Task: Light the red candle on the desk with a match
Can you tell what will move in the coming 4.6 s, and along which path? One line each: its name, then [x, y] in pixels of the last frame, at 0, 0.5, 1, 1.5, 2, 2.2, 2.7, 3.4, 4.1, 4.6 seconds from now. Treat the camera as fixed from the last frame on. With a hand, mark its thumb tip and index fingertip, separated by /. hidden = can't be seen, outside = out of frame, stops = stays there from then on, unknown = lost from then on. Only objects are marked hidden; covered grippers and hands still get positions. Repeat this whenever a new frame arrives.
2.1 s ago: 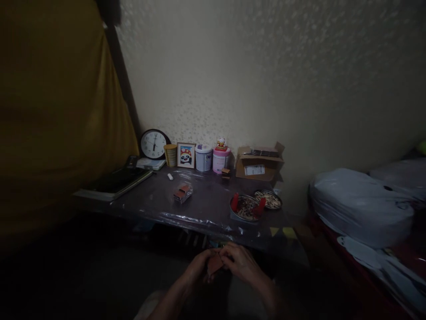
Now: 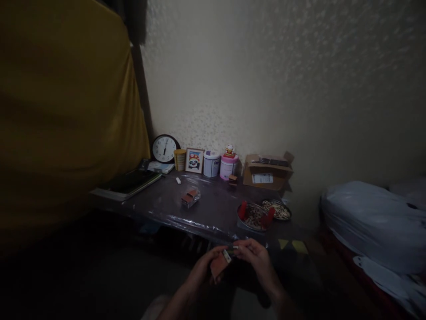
small brown matchbox: [220, 263] [215, 255] [214, 254] [217, 255] [218, 257] [219, 258] [225, 255] [225, 258] [222, 256] [224, 258]
wooden matchstick: [235, 248] [232, 248] [227, 250] hidden hidden hidden hidden hidden [235, 243] [233, 251]
left hand: [219, 253]/[228, 249] [213, 246]/[219, 240] [212, 245]/[217, 239] [211, 247]/[218, 241] [216, 247]/[219, 253] [216, 246]/[220, 250] [222, 255]/[224, 248] [224, 259]/[225, 253] [221, 253]/[222, 250] [223, 256]/[224, 251]
right hand: [239, 246]/[238, 248] [238, 243]/[238, 247] [228, 253]/[227, 251] [219, 267]/[220, 247] [220, 266]/[219, 259] [221, 265]/[221, 258] [229, 257]/[228, 255] [232, 257]/[230, 256] [241, 248]/[238, 247] [238, 247]/[235, 247]

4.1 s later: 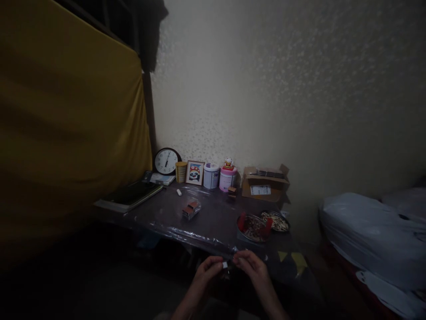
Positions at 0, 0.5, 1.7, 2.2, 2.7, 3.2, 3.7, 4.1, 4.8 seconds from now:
small brown matchbox: [222, 267] [224, 269] [222, 263] [223, 255] [213, 264] [203, 275] stops
wooden matchstick: [234, 253] [232, 261] [231, 257] [239, 247] [256, 245] [264, 236] [261, 232] [255, 227] [250, 219]
left hand: [221, 263]/[222, 261] [223, 267]/[224, 262] [221, 261]/[222, 258] [222, 252]/[224, 251] [213, 260]/[215, 260] [203, 272]/[205, 270] [202, 276]/[206, 273] [202, 271]/[204, 272] [202, 270]/[205, 271]
right hand: [240, 258]/[238, 257] [237, 258]/[235, 257] [234, 257]/[232, 259] [247, 252]/[243, 250] [264, 248]/[261, 247] [272, 240]/[268, 237] [266, 235]/[263, 234] [259, 230]/[257, 229] [255, 223]/[253, 223]

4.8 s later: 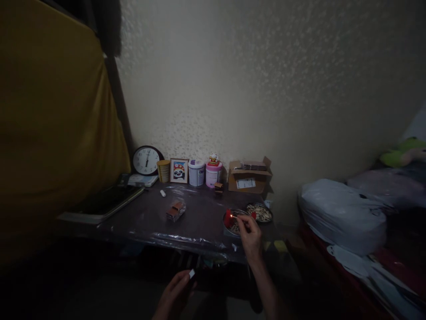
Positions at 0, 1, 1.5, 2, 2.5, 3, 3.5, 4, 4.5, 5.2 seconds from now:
wooden matchstick: [234, 216] [235, 211] [234, 210] [234, 209] stops
right hand: [239, 220]/[238, 220] [239, 214]/[236, 214] [239, 213]/[238, 213] [237, 212]/[237, 212] [237, 210]/[236, 211] stops

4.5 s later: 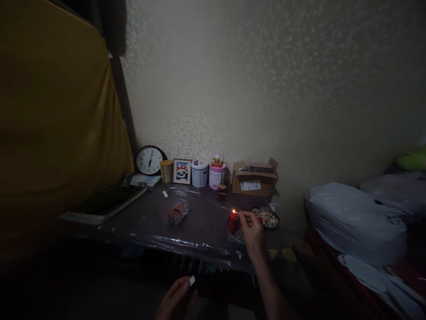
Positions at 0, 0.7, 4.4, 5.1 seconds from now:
small brown matchbox: [190, 284] [190, 284] [204, 294] [202, 295]
left hand: [188, 280]/[192, 282] [188, 281]/[193, 281] [202, 298]/[203, 289] [200, 302]/[202, 289]
right hand: [241, 214]/[240, 215] [240, 214]/[239, 215] [209, 298]/[208, 292] [206, 302]/[205, 298]

